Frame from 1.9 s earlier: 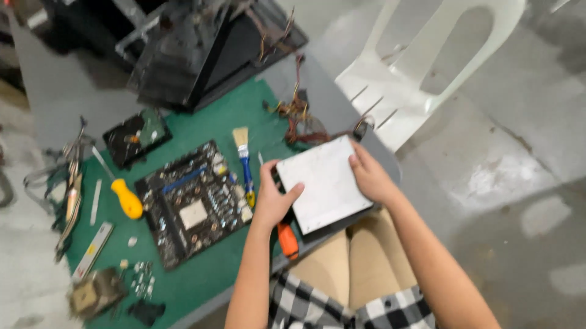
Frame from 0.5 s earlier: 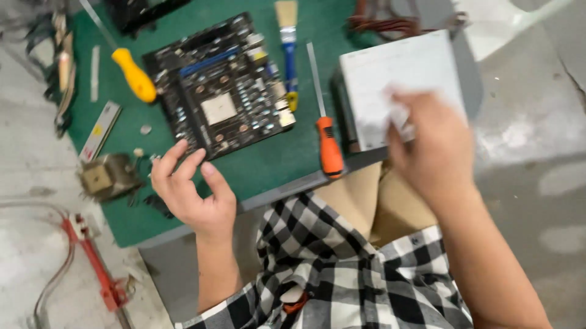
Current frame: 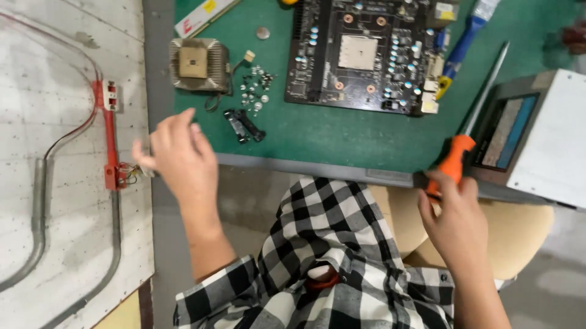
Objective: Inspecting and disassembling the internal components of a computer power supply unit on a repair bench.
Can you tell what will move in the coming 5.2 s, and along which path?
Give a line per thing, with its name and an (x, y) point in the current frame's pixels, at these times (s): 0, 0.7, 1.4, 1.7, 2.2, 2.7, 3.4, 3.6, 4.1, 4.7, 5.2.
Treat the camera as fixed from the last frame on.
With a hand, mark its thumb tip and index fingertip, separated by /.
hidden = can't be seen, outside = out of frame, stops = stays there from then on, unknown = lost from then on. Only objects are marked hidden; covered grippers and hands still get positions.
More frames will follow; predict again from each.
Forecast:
orange-handled screwdriver: (463, 142) (503, 175) (542, 209) (528, 212) (517, 203) (498, 207) (487, 214) (491, 213) (491, 208) (493, 208) (500, 200)
left hand: (192, 126)/(197, 115) (261, 117)/(250, 119) (293, 123)/(302, 118) (329, 129)/(320, 131) (246, 108)/(244, 110) (241, 104)/(243, 110) (308, 130)/(309, 132) (288, 124)/(294, 119) (255, 116)/(253, 116) (310, 129)/(304, 128) (247, 102)/(249, 101)

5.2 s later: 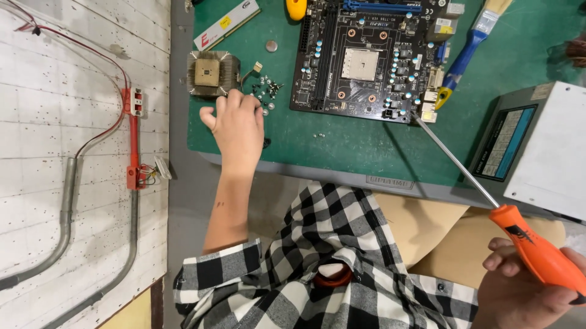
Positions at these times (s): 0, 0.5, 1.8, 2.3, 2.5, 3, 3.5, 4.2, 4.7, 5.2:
orange-handled screwdriver: (498, 210) (522, 223) (554, 253) (571, 241) (563, 239) (565, 247) (563, 247) outside outside outside
small silver screw: hidden (347, 123) (448, 145) (492, 166) (503, 170) (485, 157) (486, 158) (581, 100) (559, 100) (554, 102)
left hand: (255, 110)/(257, 109) (338, 123)/(344, 112) (447, 146)/(447, 146) (485, 170)/(482, 162) (495, 171)/(493, 166) (479, 153)/(485, 154) (484, 159)/(487, 158) (576, 99)/(575, 102) (560, 91)/(562, 97) (554, 93)/(561, 96)
right hand: (568, 293)/(561, 245) outside outside outside outside outside outside unknown

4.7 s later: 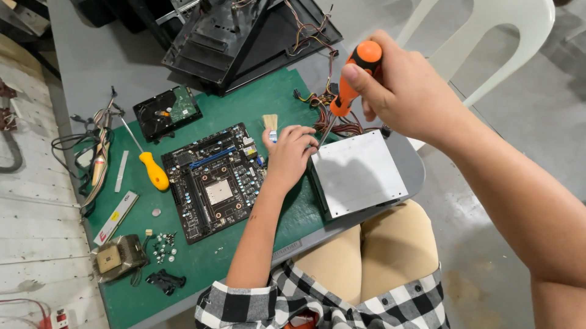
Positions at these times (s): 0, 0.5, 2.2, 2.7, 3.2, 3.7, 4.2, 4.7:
orange-handled screwdriver: (340, 106) (336, 106) hidden hidden (315, 120) (326, 113) (325, 107) (325, 100)
small silver screw: (317, 152) (315, 154) hidden hidden (293, 148) (305, 143) hidden hidden
left hand: (313, 148)/(317, 150) (311, 150)/(315, 150) (305, 174)/(309, 149) (267, 150)/(271, 140) (280, 152)/(285, 144) (282, 150)/(285, 142) (331, 110)/(322, 112) (340, 102)/(323, 95)
right hand: (343, 68)/(362, 75) (336, 85)/(345, 58) unknown

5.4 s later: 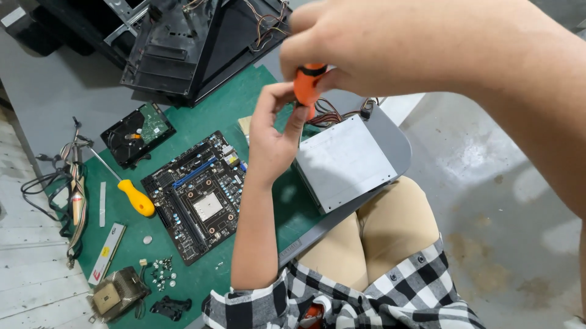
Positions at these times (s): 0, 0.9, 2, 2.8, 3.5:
orange-handled screwdriver: (307, 99) (303, 101) (302, 103) (313, 108) (309, 116)
left hand: (305, 106)/(304, 90) (310, 107)/(306, 101) (302, 112)/(307, 100) (307, 121)/(317, 108) (288, 123)/(305, 107)
right hand: (330, 68)/(320, 76) (326, 80)/(288, 79) (325, 116)/(275, 75) (285, 93)/(336, 71) (269, 87)/(253, 89)

